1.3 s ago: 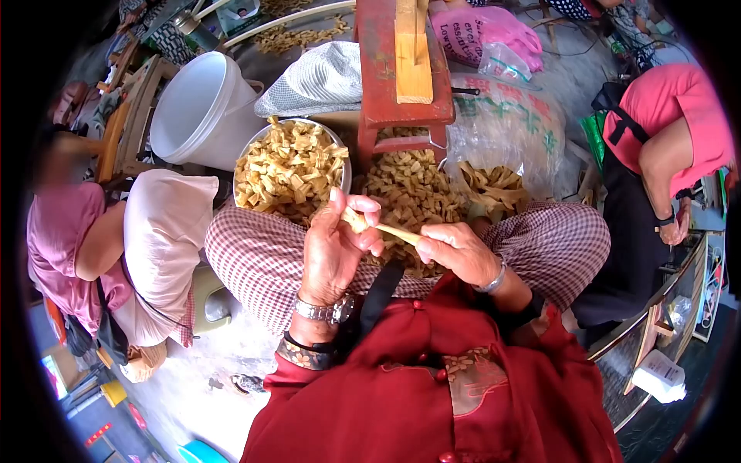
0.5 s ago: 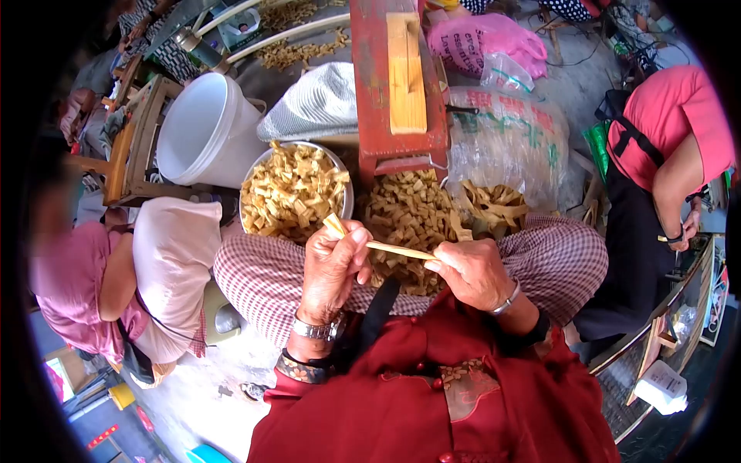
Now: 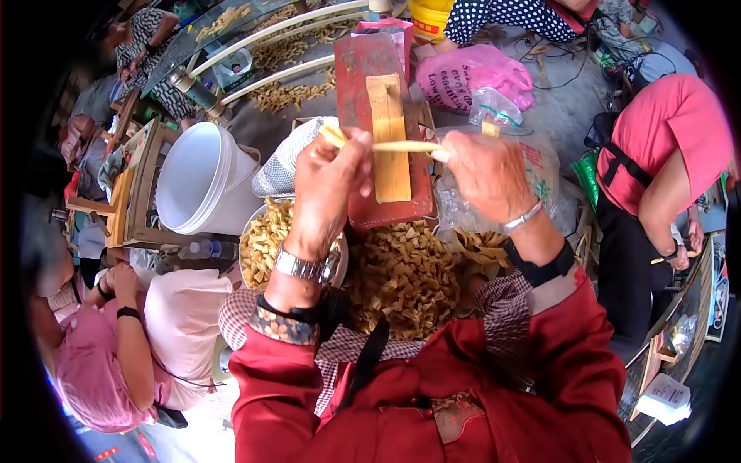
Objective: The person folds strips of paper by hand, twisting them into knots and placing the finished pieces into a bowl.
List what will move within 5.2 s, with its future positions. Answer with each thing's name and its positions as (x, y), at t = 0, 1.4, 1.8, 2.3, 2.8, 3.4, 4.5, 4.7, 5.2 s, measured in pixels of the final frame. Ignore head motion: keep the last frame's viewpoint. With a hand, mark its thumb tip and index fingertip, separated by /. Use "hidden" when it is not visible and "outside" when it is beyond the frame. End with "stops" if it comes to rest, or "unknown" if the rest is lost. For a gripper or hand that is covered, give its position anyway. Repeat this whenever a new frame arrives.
short tan paper strip: (399, 146) (390, 316) (397, 312) (394, 320) (395, 324) (400, 325) (396, 323) (391, 326) (398, 333)
left hand: (365, 135)/(368, 141) (352, 282)/(360, 306) (385, 308)/(382, 330) (384, 320)/(384, 314) (387, 337)/(389, 301) (381, 307)/(412, 304) (379, 312)/(390, 313) (357, 315)/(364, 313) (360, 329)/(366, 325)
right hand: (437, 155)/(454, 154) (424, 292)/(407, 301) (398, 303)/(396, 292) (395, 310)/(398, 324) (404, 319)/(400, 311) (412, 307)/(399, 297) (414, 331)/(421, 322) (420, 334)/(428, 328) (432, 335)/(443, 332)

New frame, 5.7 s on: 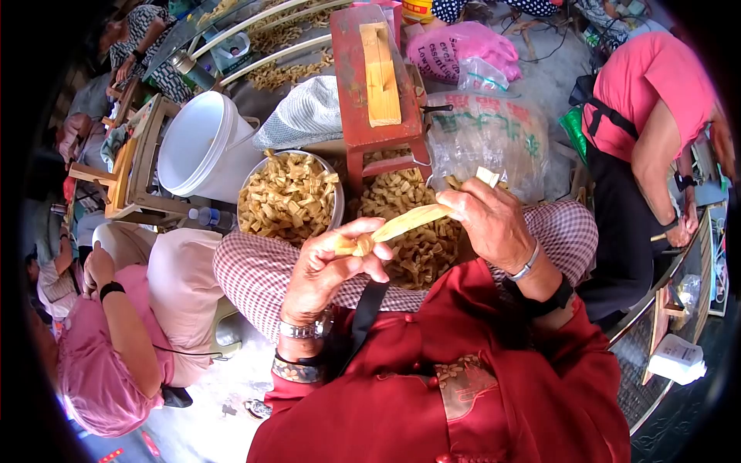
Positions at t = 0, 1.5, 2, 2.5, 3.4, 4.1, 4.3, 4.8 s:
short tan paper strip: (403, 223) (390, 238) (382, 239) (378, 241) (403, 226) (385, 236) (393, 238) (397, 239)
left hand: (361, 259)/(378, 223) (390, 238)/(400, 226) (375, 227)/(382, 224) (374, 229)/(380, 224) (374, 232)/(380, 230) (364, 219)/(379, 229) (378, 224)/(382, 227) (387, 234)/(391, 234)
right hand: (453, 211)/(446, 198) (402, 247)/(391, 208) (398, 249)/(391, 222) (400, 236)/(398, 233) (446, 205)/(448, 190) (400, 246)/(406, 234) (384, 250)/(394, 225) (386, 250)/(398, 234)

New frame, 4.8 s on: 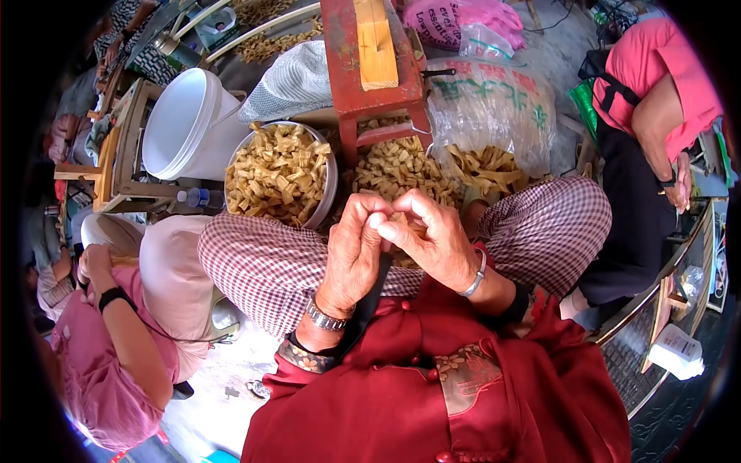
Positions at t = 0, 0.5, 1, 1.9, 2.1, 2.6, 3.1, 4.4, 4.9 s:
short tan paper strip: (395, 219) (394, 224) (386, 215) (390, 227) (380, 222) (375, 235) (351, 223) (369, 29) (374, 29)
left hand: (383, 213)/(388, 213) (370, 203)/(383, 206) (387, 207)/(392, 198) (330, 199)/(371, 195) (301, 197)/(361, 192) (402, 256)/(401, 224) (388, 222)/(374, 215) (347, 19)/(346, 25) (357, 15)/(355, 20)
right hand: (382, 232)/(396, 213) (395, 233)/(392, 212) (391, 232)/(391, 221) (421, 234)/(420, 228) (414, 231)/(413, 229) (407, 237)/(403, 242) (395, 230)/(390, 239) (410, 24)/(421, 36) (409, 26)/(420, 40)

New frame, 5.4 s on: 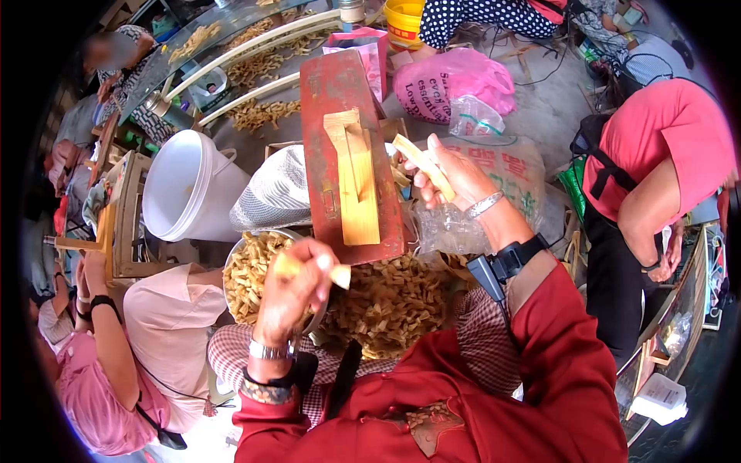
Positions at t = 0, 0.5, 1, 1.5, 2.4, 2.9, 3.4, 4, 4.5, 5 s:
short tan paper strip: (315, 271) (342, 313) (358, 317) (363, 316) (373, 316) hidden hidden hidden hidden hidden
long tan paper strip: hidden hidden hidden (458, 271) (453, 273) (443, 323) (410, 305) (413, 345) (402, 367) (377, 386)
left hand: (327, 253)/(331, 263) (358, 308)/(356, 308) (370, 321)/(362, 315) (369, 321)/(363, 311) (375, 326)/(370, 309) (415, 319)/(426, 329) (374, 298)/(385, 293) (374, 350)/(378, 352) (349, 378)/(352, 377) (368, 390)/(373, 364)
right hand: (435, 135)/(410, 169) (420, 134)/(408, 142) (464, 274)/(466, 279) (480, 287)/(482, 278) (464, 300)/(471, 293) (379, 383)/(382, 378) (364, 374)/(355, 366) (347, 407)/(351, 403) (356, 368)/(364, 372) (374, 375)/(372, 365)

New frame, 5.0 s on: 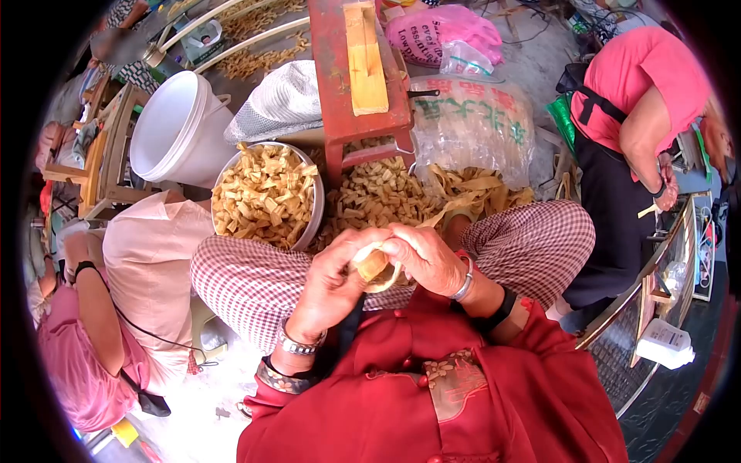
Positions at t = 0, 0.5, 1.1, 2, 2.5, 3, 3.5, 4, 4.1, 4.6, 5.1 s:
long tan paper strip: (388, 264) (389, 274) (415, 243) (370, 227) (382, 41) (350, 125) (437, 159) (462, 178) (460, 176) (396, 200) (383, 185)
left hand: (378, 270)/(384, 233) (361, 242)/(391, 237) (327, 236)/(371, 251) (334, 210)/(344, 214) (341, 33)/(348, 38) (344, 148)/(345, 154) (388, 180)/(388, 182) (380, 204)/(364, 198) (365, 219)/(347, 216) (362, 190)/(363, 172) (392, 172)/(377, 148)
right hand: (386, 245)/(381, 243) (387, 234)/(391, 219) (481, 192)/(476, 212) (397, 235)/(405, 242) (413, 39)/(421, 53) (377, 124)/(373, 122) (379, 242)/(380, 232) (384, 200)/(390, 213) (386, 202)/(383, 214) (393, 189)/(385, 187) (393, 169)/(386, 168)

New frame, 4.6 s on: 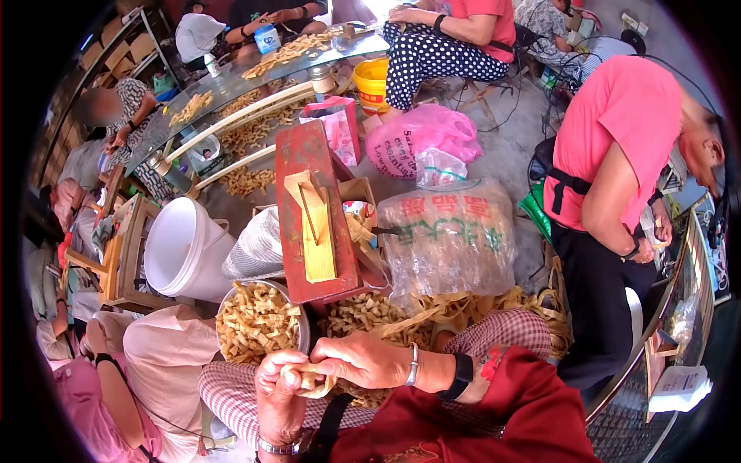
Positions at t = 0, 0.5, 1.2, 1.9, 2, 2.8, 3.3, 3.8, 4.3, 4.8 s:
long tan paper strip: (324, 376) (318, 362) (321, 346) (301, 343) (304, 343) (308, 343) (308, 224) (286, 364) (384, 330) (401, 333)
left hand: (292, 377)/(300, 356) (314, 362)/(316, 329) (264, 334)/(297, 341) (241, 326)/(276, 322) (254, 324)/(284, 318) (277, 337)/(280, 335) (277, 222)/(283, 225) (311, 332)/(306, 325) (347, 350)/(352, 354) (327, 368)/(321, 365)
right hand: (321, 369)/(322, 362) (326, 349)/(326, 342) (336, 339)/(351, 338) (332, 344)/(333, 346) (333, 344)/(334, 347) (328, 341)/(341, 350) (333, 220)/(346, 225) (308, 363)/(307, 361) (316, 424)/(321, 416) (326, 366)/(334, 366)

